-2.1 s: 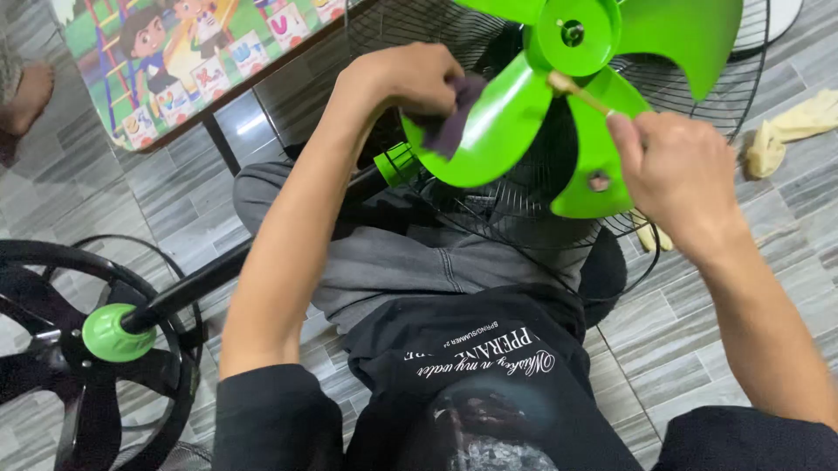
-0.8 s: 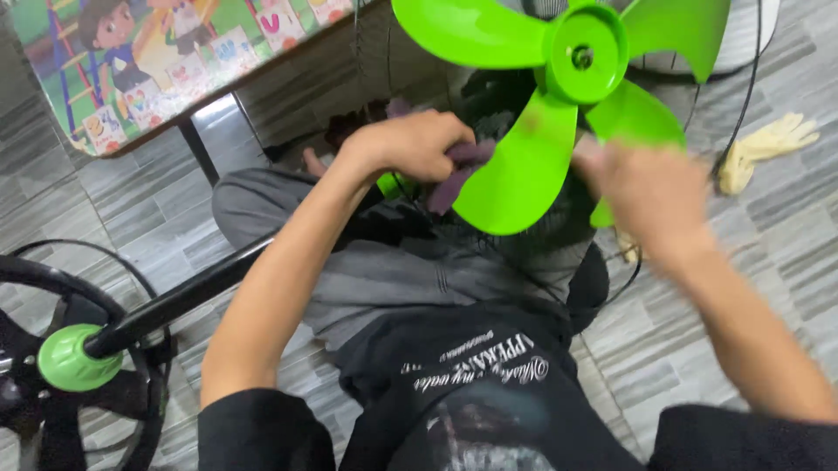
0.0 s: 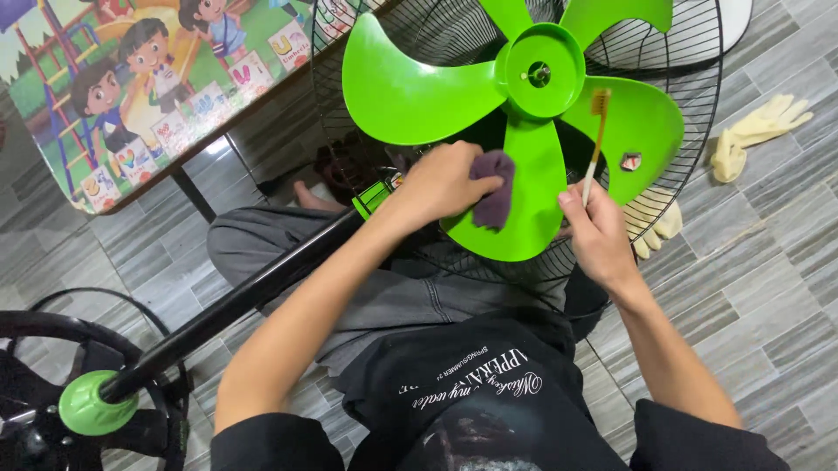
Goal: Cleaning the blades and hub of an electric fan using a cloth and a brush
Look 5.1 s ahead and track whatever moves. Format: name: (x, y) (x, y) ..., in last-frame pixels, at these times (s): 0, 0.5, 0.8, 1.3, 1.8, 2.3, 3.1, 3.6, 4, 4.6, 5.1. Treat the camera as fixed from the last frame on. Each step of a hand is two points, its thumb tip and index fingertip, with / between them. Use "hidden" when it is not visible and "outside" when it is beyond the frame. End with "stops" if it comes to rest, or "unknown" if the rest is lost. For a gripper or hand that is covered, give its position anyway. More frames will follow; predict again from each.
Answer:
purple cloth: (494, 186) (509, 132) (508, 130) (517, 182) (438, 207) (450, 226) (420, 83) (428, 61) (478, 115) (460, 125) (392, 152)
yellow and white toothbrush: (596, 147) (596, 169) (553, 187) (585, 192) (593, 173) (593, 171) (515, 107) (583, 71) (571, 71) (571, 78) (574, 82)
pedestal fan with green blades: (538, 75) (542, 75) (539, 82) (541, 82) (531, 78) (531, 79) (548, 81) (552, 84) (547, 87) stops
left hand: (498, 189)/(478, 177) (518, 121)/(514, 159) (528, 140)/(502, 136) (483, 205)/(503, 166) (411, 206)/(426, 206) (437, 218)/(436, 183) (400, 106)/(419, 73) (436, 82)/(417, 17) (478, 175)/(508, 146) (481, 177)/(514, 138) (414, 203)/(401, 154)
right hand: (566, 194)/(567, 209) (563, 210)/(565, 227) (518, 241)/(532, 254) (552, 230)/(549, 237) (533, 230)/(561, 220) (540, 226)/(567, 222) (505, 153)/(516, 144) (541, 131)/(583, 122) (538, 133)/(564, 72) (539, 135)/(572, 113) (537, 132)/(562, 67)

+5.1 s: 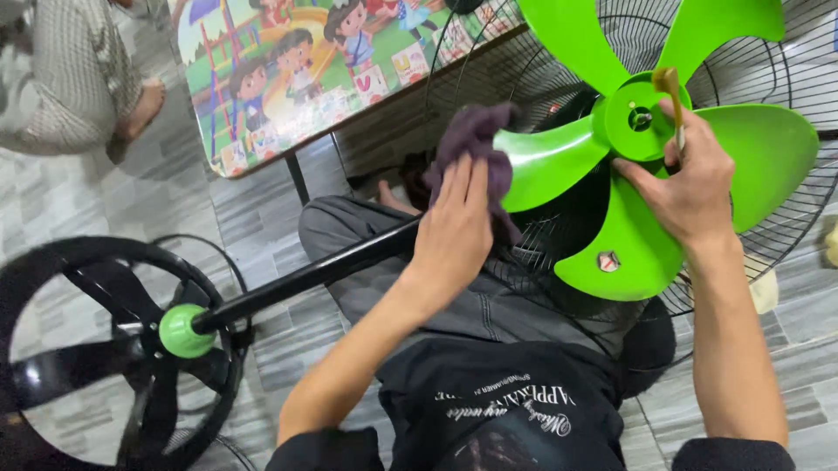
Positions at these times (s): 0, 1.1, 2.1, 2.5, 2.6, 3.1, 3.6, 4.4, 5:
purple cloth: (471, 157) (528, 206) (575, 59) (486, 104) (488, 108) (473, 81) (462, 82) (462, 86) (501, 94)
yellow and white toothbrush: (677, 115) (686, 109) (621, 59) (523, 36) (528, 26) (496, 17) (479, 18) (463, 21) outside
pedestal fan with green blades: (640, 118) (644, 111) (614, 108) (595, 116) (590, 102) (587, 90) (575, 85) (590, 67) (606, 73)
left hand: (482, 209)/(480, 160) (487, 246)/(507, 235) (506, 175)/(509, 151) (487, 147)/(501, 128) (482, 147)/(491, 134) (474, 113)/(481, 103) (470, 118)/(468, 95) (482, 130)/(480, 107) (492, 129)/(489, 104)
right hand: (623, 160)/(666, 98) (623, 152)/(672, 97) (569, 164)/(592, 175) (478, 128)/(514, 107) (505, 109)/(518, 102) (478, 96)/(499, 80) (473, 99)/(494, 74) (477, 100)/(487, 80) (469, 59)/(474, 43)

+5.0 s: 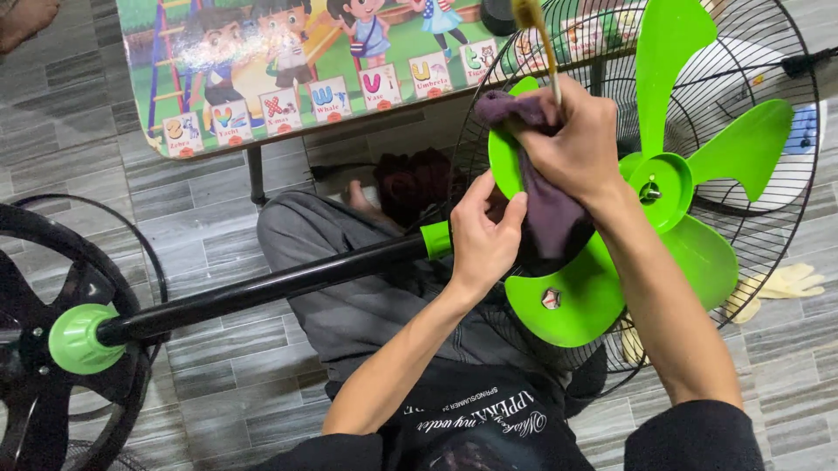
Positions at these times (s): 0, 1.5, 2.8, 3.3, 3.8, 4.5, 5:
purple cloth: (540, 170) (590, 180) (623, 214) (544, 218) (567, 215) (544, 248) (597, 158)
yellow and white toothbrush: (547, 55) (785, 57) (749, 153) (594, 182) (620, 158) (612, 208) (621, 113)
pedestal fan with green blades: (651, 191) (642, 209) (666, 189) (657, 198) stops
left hand: (521, 200)/(521, 173) (500, 191)/(511, 173) (505, 202)/(512, 175) (495, 191)/(514, 179) stops
right hand: (513, 123)/(526, 111) (626, 136)/(651, 146) (646, 205)/(662, 215) (533, 234)/(559, 249) (573, 220)/(596, 227) (557, 251)/(581, 265) (595, 163)/(607, 168)

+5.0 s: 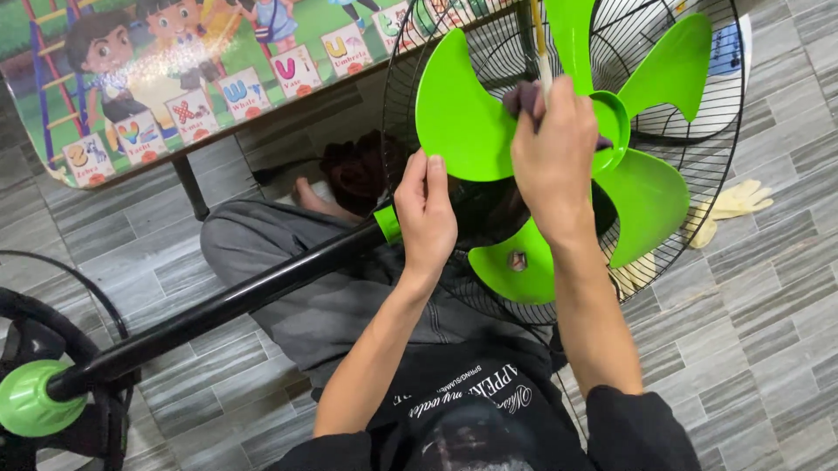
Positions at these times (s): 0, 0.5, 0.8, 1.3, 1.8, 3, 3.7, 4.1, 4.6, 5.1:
purple cloth: (526, 105) (528, 199) (515, 189) (478, 252) (491, 207) (458, 24) (464, 122) (470, 194) (479, 220) (496, 235)
yellow and white toothbrush: (541, 52) (654, 185) (589, 177) (606, 243) (650, 108) (587, 175) (567, 171) (572, 186) (570, 142) (557, 148)
pedestal fan with green blades: (592, 135) (586, 139) (589, 150) (555, 161) (555, 161) (574, 141) (567, 145) (567, 158) (585, 151) (581, 140)
left hand: (439, 163)/(449, 147) (428, 166)/(440, 142) (436, 164)/(447, 143) (488, 285)/(439, 224) (455, 205)/(481, 193) (479, 14)/(476, 25) (448, 80)/(445, 81) (446, 154)/(451, 145) (462, 179)/(464, 173) (472, 209)/(475, 197)
right hand: (527, 111)/(538, 113) (562, 193)/(585, 215) (500, 183)/(515, 208) (495, 279)/(540, 297) (634, 154)/(619, 169) (601, 198)/(633, 226) (580, 192)/(615, 218) (582, 218)/(599, 236) (582, 172)/(598, 203) (574, 175)/(590, 202)

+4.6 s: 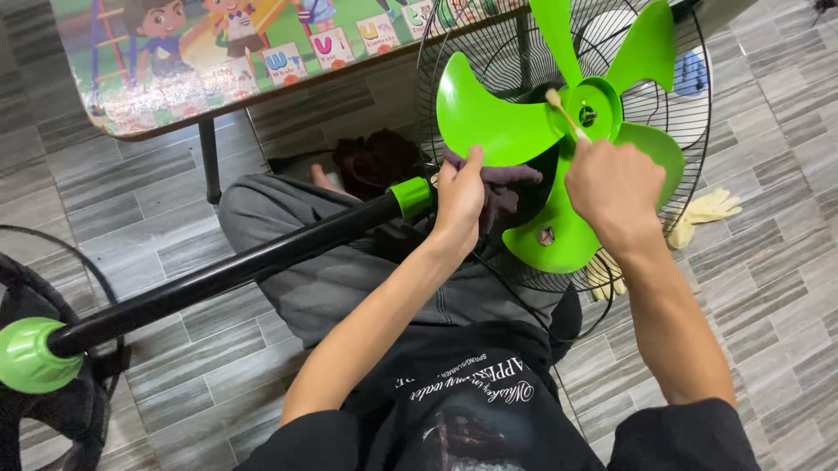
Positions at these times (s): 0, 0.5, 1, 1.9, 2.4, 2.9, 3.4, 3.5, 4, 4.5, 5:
purple cloth: (495, 186) (508, 204) (503, 199) (494, 208) (495, 209) (512, 206) (474, 208) (453, 214) (530, 157) (507, 177) (508, 164)
yellow and white toothbrush: (570, 120) (559, 125) (556, 131) (488, 98) (478, 101) (585, 157) (599, 107) (597, 110) (585, 134) (589, 140) (583, 149)
left hand: (482, 145)/(480, 148) (488, 179)/(487, 173) (486, 181)/(504, 164) (476, 185)/(470, 172) (482, 182)/(474, 171) (500, 213)/(501, 196) (478, 221)/(463, 198) (477, 243)/(469, 218) (538, 209)/(558, 157) (507, 234)/(536, 185) (527, 192)/(539, 144)
right hand: (582, 144)/(596, 175) (576, 145)/(590, 173) (579, 156)/(601, 185) (512, 124)/(524, 153) (500, 124)/(515, 157) (561, 205)/(563, 199) (550, 144)/(584, 163) (545, 150)/(581, 169) (549, 168)/(565, 184) (543, 175)/(566, 186) (543, 187)/(562, 197)

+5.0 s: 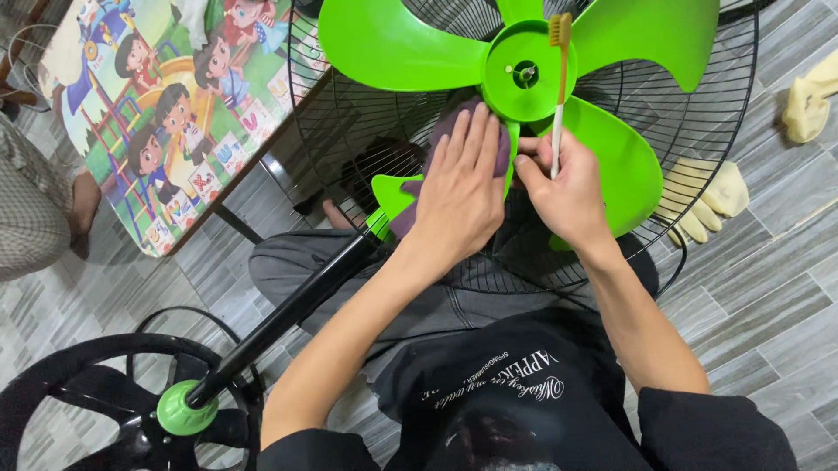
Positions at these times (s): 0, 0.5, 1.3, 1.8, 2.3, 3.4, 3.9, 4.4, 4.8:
purple cloth: (461, 157) (436, 151) (432, 140) (431, 139) (432, 137) (426, 149) (428, 145) (380, 139) (429, 263)
yellow and white toothbrush: (560, 94) (578, 125) (544, 110) (544, 105) (533, 100) (574, 86) (521, 113) (653, 173) (605, 166)
pedestal fan with green blades: (525, 73) (508, 65) (515, 67) (518, 67) (522, 65) (516, 67) (514, 65) (509, 78) (534, 66)
left hand: (496, 179)/(493, 117) (449, 217)/(469, 127) (433, 195)/(470, 117) (435, 196)/(473, 116) (440, 196)/(475, 116) (442, 199)/(471, 121) (433, 209)/(471, 120) (371, 190)/(393, 161) (458, 256)/(447, 242)
right hand: (523, 160)/(546, 168) (608, 123)/(659, 159) (555, 90)/(639, 104) (562, 82)/(636, 100) (545, 77)/(625, 91) (608, 63)/(702, 71) (541, 119)/(585, 145) (679, 199)/(671, 247) (575, 213)/(604, 231)

